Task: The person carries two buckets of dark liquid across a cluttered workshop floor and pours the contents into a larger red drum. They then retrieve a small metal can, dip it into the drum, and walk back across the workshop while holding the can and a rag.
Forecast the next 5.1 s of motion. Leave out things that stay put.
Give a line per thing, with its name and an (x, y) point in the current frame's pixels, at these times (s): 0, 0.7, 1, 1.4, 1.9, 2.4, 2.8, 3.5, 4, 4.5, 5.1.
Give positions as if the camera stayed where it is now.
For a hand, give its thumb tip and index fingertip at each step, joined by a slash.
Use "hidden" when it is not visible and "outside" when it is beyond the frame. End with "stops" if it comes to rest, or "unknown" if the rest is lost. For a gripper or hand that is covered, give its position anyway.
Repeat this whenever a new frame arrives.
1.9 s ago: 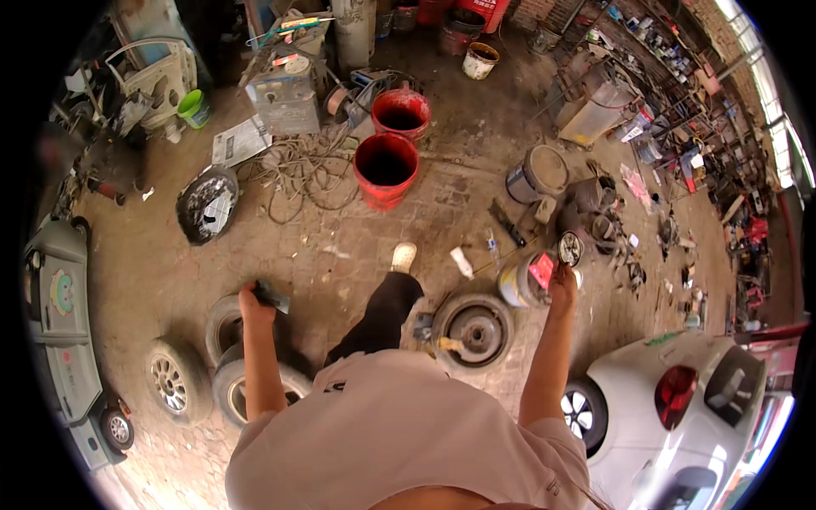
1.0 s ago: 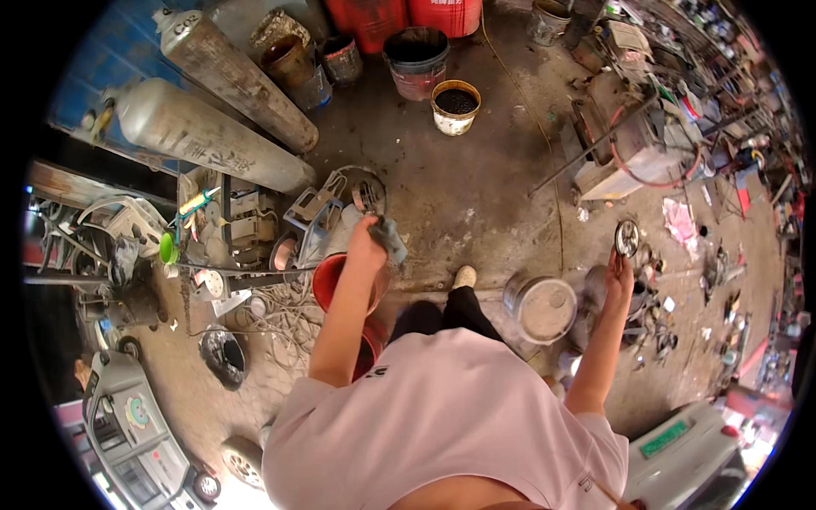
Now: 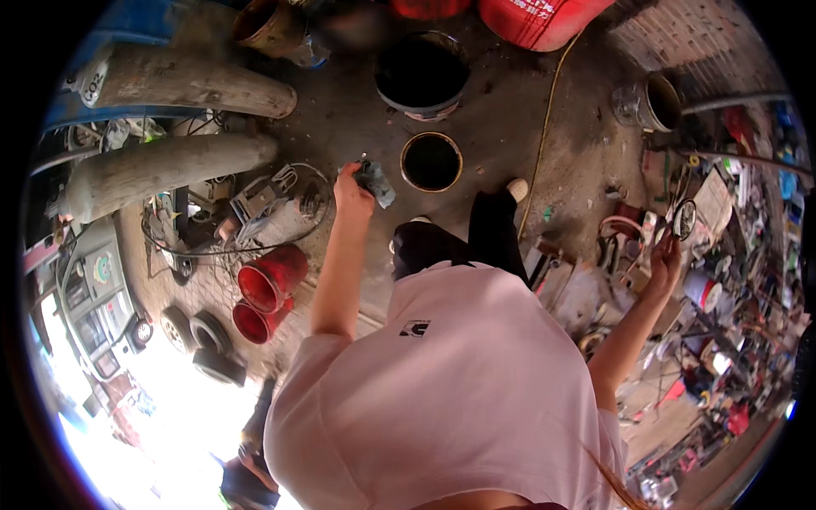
grey-green rag: (376, 182) (501, 93) (508, 103) (576, 259) (603, 282) (584, 288) (573, 292) (541, 256) (536, 250) (559, 217) (605, 207)
small round metal can: (683, 219) (659, 47) (623, 7) outside outside outside outside outside (628, 8) (643, 9) (636, 3)
left hand: (356, 164)/(359, 163) (476, 78)/(479, 78) (483, 97)/(483, 97) (562, 279)/(558, 276) (596, 303)/(593, 300) (579, 307)/(577, 305) (563, 312)/(561, 307) (528, 272)/(527, 264) (521, 260)/(522, 252) (546, 229)/(545, 220) (595, 215)/(594, 208)
right hand: (675, 237)/(672, 228) (669, 64)/(662, 59) (636, 17)/(627, 15) outside outside/(519, 4) outside outside (616, 12)/(607, 11) (640, 21)/(632, 20) (655, 21)/(647, 19) (648, 16)/(640, 14)

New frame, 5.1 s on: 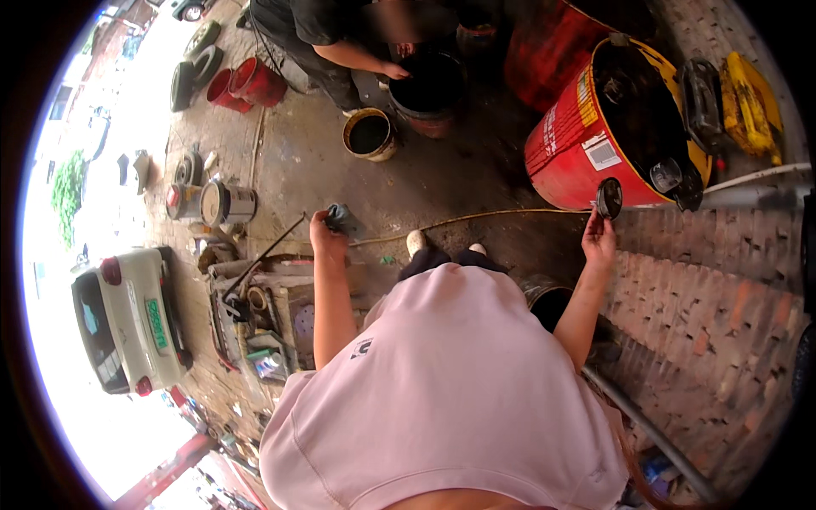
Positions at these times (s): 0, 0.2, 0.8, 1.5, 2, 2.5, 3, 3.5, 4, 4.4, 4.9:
grey-green rag: (340, 219) (341, 202) (335, 212) (342, 210) (354, 196) (379, 201) (420, 225) (441, 197) (429, 213) (417, 233) (418, 216)
small round metal can: (609, 198) (607, 205) (605, 197) (601, 208) (617, 205) (674, 121) (664, 80) (649, 71) (610, 55) (654, 61) (653, 76)
left hand: (326, 209)/(331, 206) (325, 193)/(332, 187) (317, 202)/(321, 199) (325, 199)/(329, 196) (340, 184)/(345, 182) (364, 186)/(371, 184) (401, 209)/(405, 208) (420, 181)/(425, 179) (409, 202)/(413, 199) (396, 222)/(401, 218) (397, 202)/(404, 197)
right hand: (607, 218)/(602, 209) (606, 223)/(601, 213) (603, 217)/(596, 207) (599, 227)/(595, 218) (617, 225)/(612, 218) (678, 133)/(675, 133) (669, 90)/(668, 94) (653, 79)/(656, 82) (614, 63)/(618, 62) (649, 67)/(653, 68) (654, 84)/(657, 86)

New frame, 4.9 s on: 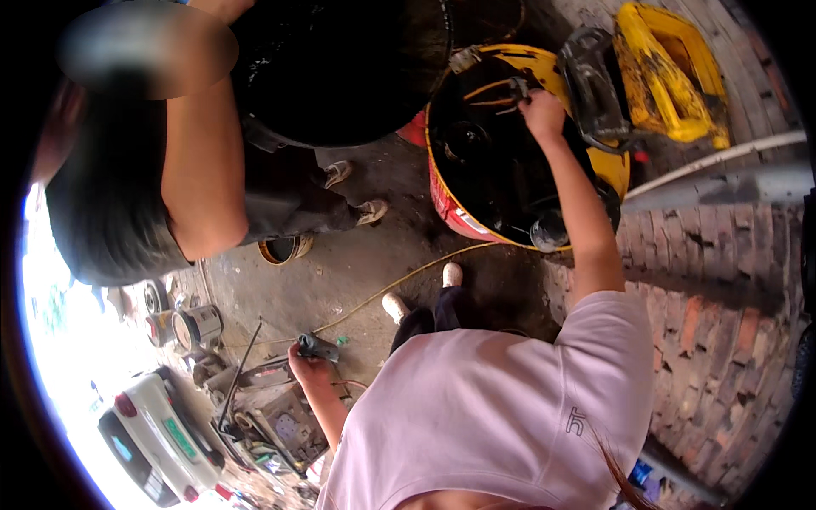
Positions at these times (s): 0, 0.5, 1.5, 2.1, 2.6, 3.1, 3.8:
grey-green rag: (318, 348) (323, 335) (311, 323) (311, 330) (254, 396) (314, 382) (300, 379)
small round metal can: (520, 91) (511, 131) (560, 172) (560, 184) (548, 277) (530, 353) (524, 379)
left hand: (296, 344)/(300, 338) (303, 330)/(308, 324) (294, 317)/(301, 310) (293, 322)/(302, 317) (251, 380)/(255, 385) (306, 363)/(312, 364) (290, 362)/(299, 356)
right hand: (524, 102)/(530, 101) (519, 142)/(525, 141) (564, 181)/(561, 184) (565, 195)/(564, 193) (590, 224)/(587, 225) (540, 369)/(539, 362) (530, 397)/(532, 391)

